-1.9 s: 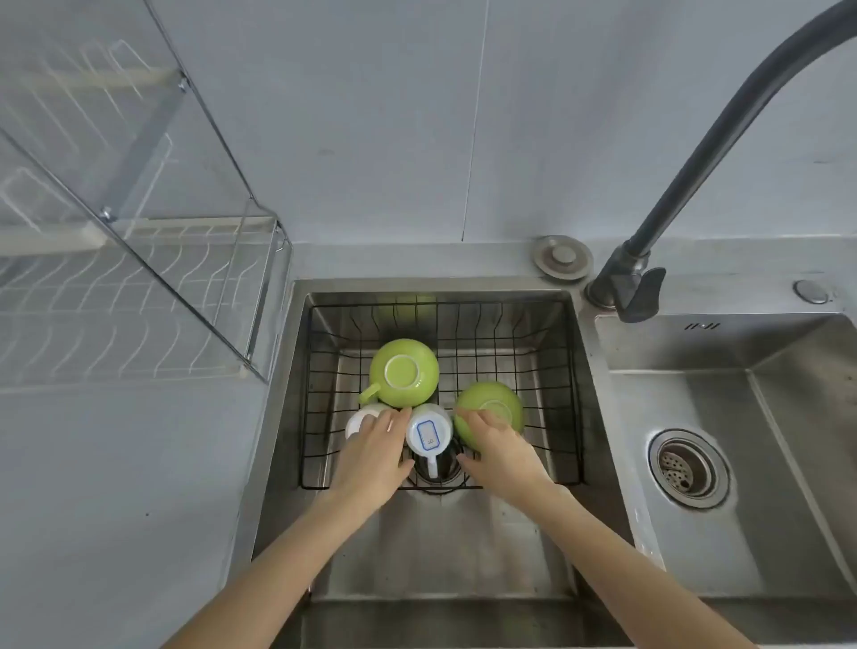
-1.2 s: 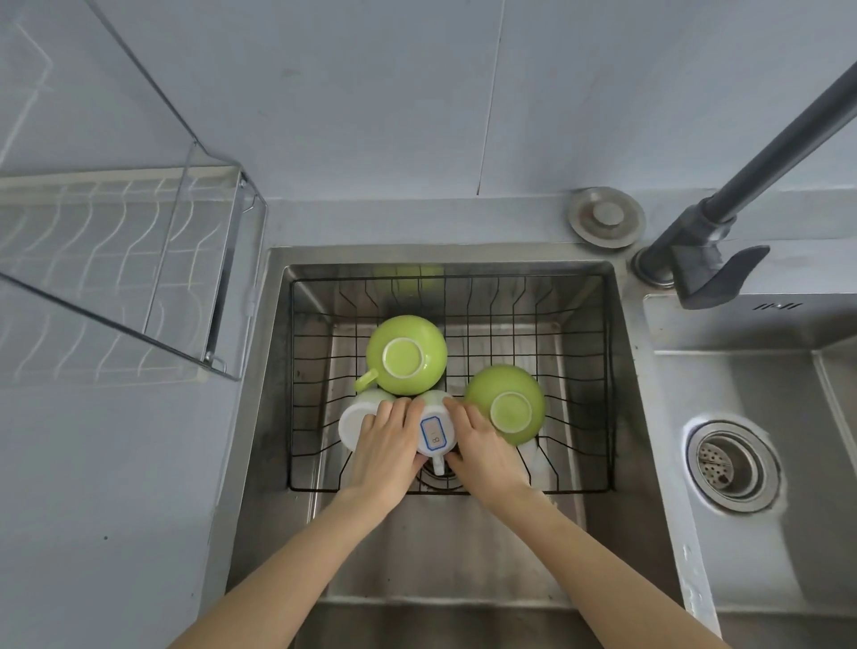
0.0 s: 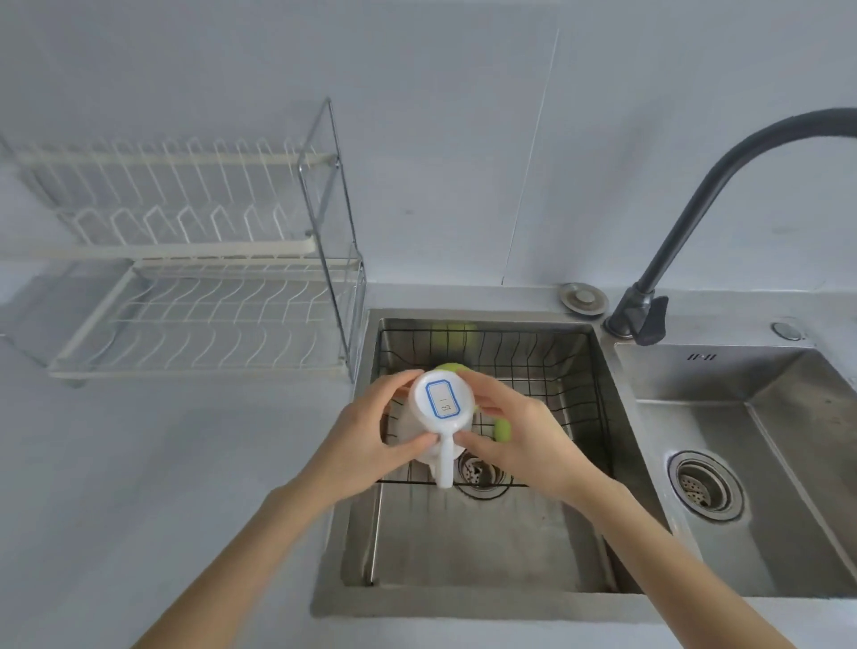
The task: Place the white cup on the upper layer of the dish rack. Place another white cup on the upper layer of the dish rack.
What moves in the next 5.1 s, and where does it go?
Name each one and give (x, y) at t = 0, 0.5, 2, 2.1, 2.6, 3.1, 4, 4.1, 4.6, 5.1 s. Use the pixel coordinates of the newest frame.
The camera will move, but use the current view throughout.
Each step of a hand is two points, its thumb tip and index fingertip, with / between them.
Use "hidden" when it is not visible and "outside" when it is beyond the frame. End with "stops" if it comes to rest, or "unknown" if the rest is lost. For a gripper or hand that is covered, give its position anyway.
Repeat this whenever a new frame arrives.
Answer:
white cup with blue label: (437, 415) (256, 401) (246, 182) (253, 193) (261, 200) stops
left hand: (437, 440)/(431, 370) (233, 432)/(239, 352) (233, 182)/(235, 149) (242, 193)/(241, 161) (243, 198)/(251, 166) (215, 136)/(202, 61) (427, 297)/(418, 233) (432, 320)/(423, 260) (427, 409)/(419, 360) (417, 442)/(416, 405)
right hand: (446, 433)/(444, 364) (276, 423)/(272, 329) (245, 181)/(240, 132) (253, 192)/(249, 148) (258, 195)/(263, 160) (259, 157)/(244, 80) (466, 306)/(464, 233) (471, 326)/(467, 257) (467, 405)/(467, 355) (444, 443)/(444, 408)

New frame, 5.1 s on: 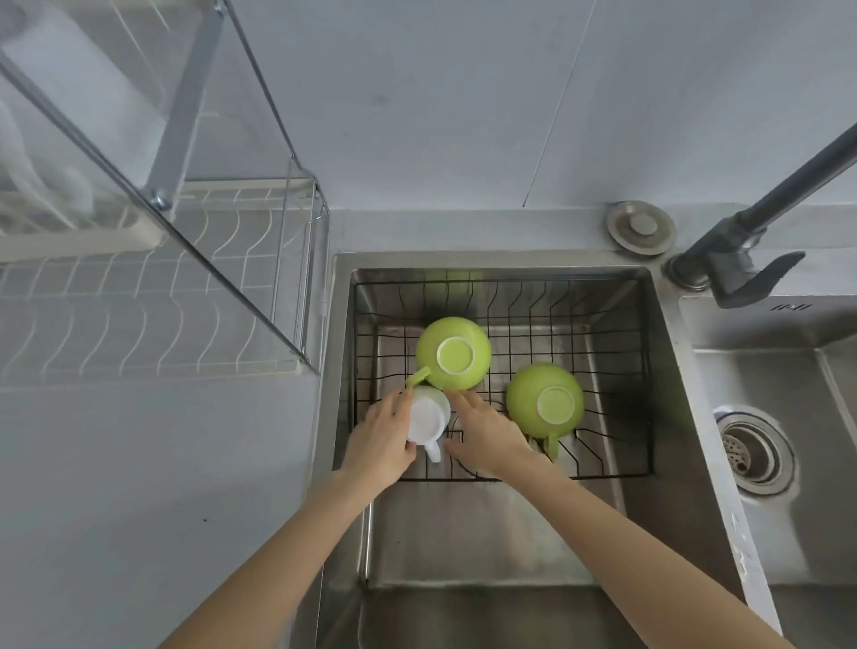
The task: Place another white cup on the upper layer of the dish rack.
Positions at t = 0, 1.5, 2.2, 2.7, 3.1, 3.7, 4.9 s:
plain white cup: (424, 415) (413, 419) (228, 431) outside outside outside outside
left hand: (411, 436)/(409, 384) (415, 470)/(409, 385) (100, 643)/(77, 406) unknown
right hand: (446, 437)/(445, 386) (425, 465)/(418, 382) (185, 533)/(181, 409) outside unknown

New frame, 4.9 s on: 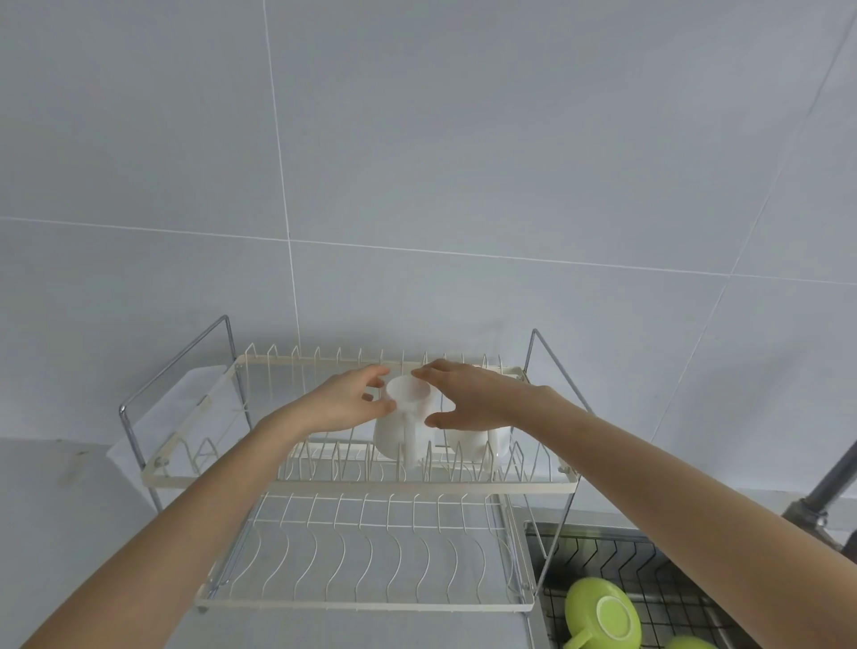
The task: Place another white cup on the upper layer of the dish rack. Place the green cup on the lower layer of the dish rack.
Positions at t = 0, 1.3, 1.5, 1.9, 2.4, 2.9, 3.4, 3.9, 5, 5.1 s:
round green cup: (688, 642) (688, 642) (688, 642) (688, 642) (688, 642) outside outside outside outside outside
left hand: (400, 399)/(394, 363) (785, 525)/(758, 443) (796, 576)/(765, 490) (791, 630)/(749, 547) outside/(706, 588) outside/(677, 630) outside/(670, 645) (717, 647)/(674, 615) outside/(649, 591) outside/(637, 593)
right hand: (426, 415)/(411, 363) (817, 530)/(785, 449) (839, 576)/(798, 494) (820, 622)/(784, 551) outside/(738, 601) outside/(712, 629) outside/(700, 637) (725, 642)/(712, 608) outside/(723, 578) outside/(708, 579)

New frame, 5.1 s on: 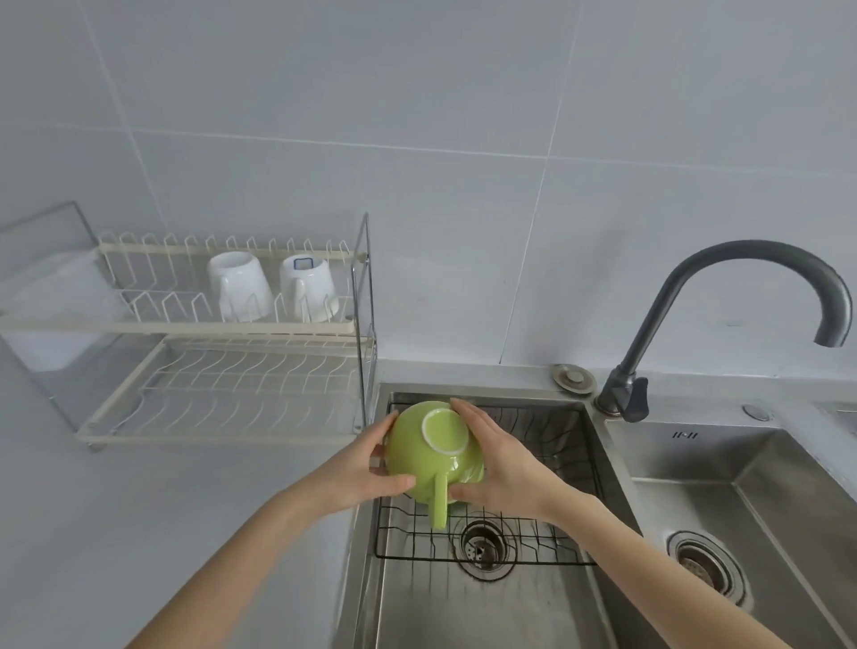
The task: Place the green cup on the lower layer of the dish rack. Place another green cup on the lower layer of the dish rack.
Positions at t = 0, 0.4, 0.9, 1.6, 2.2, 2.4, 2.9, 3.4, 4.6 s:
round green cup: (434, 451) (349, 458) (283, 462) (297, 403) (310, 403) (313, 405) (307, 398) stops
left hand: (416, 478)/(400, 409) (333, 501)/(315, 410) (255, 514)/(257, 413) (267, 421)/(283, 370) (287, 416)/(295, 373) (293, 418)/(293, 371) (283, 417)/(291, 374) (308, 461)/(313, 425) (459, 449)/(449, 432)
right hand: (440, 491)/(448, 394) (341, 500)/(360, 399) (265, 496)/(284, 400) (286, 421)/(302, 356) (298, 414)/(316, 358) (297, 413)/(319, 357) (299, 414)/(309, 362) (346, 478)/(359, 426) (478, 471)/(485, 456)

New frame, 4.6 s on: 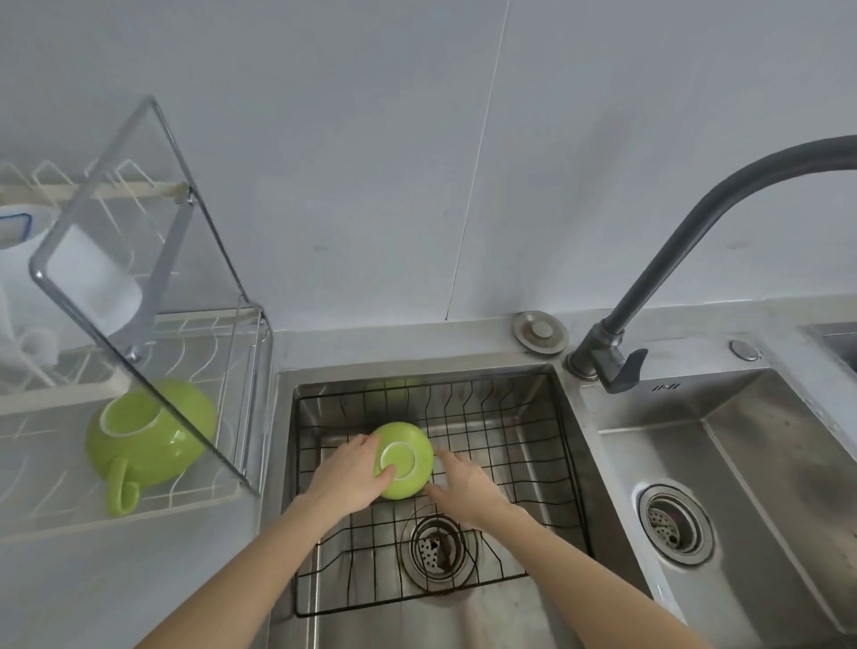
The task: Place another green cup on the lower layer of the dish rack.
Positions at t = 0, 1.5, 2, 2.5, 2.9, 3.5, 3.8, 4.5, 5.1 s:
round green cup: (399, 459) (400, 478) (312, 551) (104, 623) outside outside outside outside outside
left hand: (398, 461)/(384, 430) (389, 511)/(368, 430) (296, 611)/(259, 504) outside/(30, 558) outside outside outside outside outside
right hand: (426, 482)/(434, 452) (421, 453)/(428, 444) (293, 562)/(367, 473) outside/(172, 518) outside/(45, 466) outside/(35, 397) outside/(38, 394) outside/(4, 397) (90, 467)/(130, 388)

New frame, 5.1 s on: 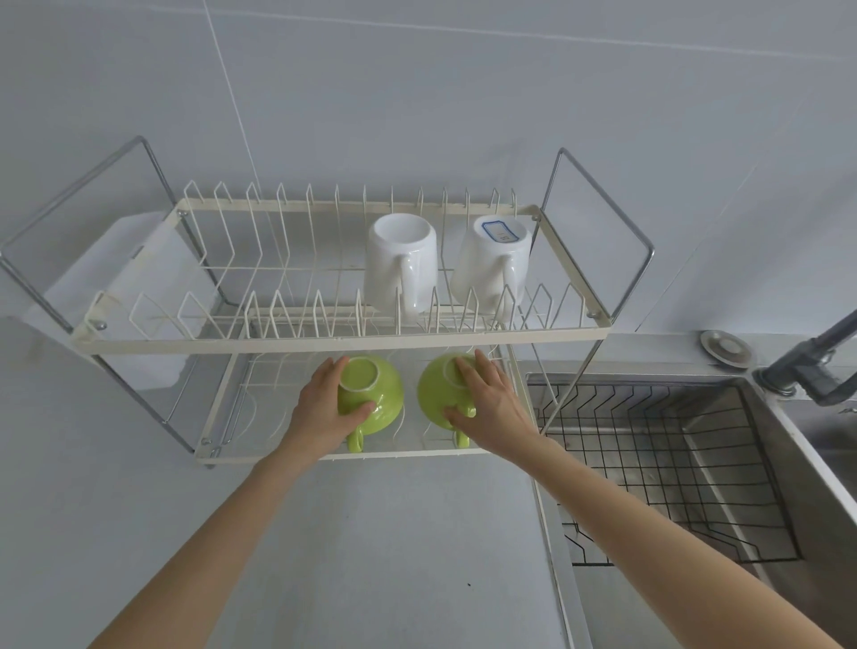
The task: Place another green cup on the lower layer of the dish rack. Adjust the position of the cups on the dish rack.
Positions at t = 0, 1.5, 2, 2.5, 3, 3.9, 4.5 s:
plain white cup: (400, 262) (400, 262) (400, 262) (400, 262) (413, 268) (414, 267) (420, 273)
round green cup: (368, 395) (386, 394) (381, 402) stops
left hand: (375, 404)/(347, 356) (393, 400)/(362, 348) (425, 415)/(405, 348) (463, 390)/(456, 317) (448, 256)/(441, 209) (442, 240)/(427, 199) (449, 246)/(435, 204)
right hand: (443, 407)/(457, 354) (453, 412)/(464, 353) (474, 428)/(486, 351) (529, 417)/(537, 308) (546, 270)/(536, 214) (498, 244)/(507, 219) (508, 254)/(512, 227)

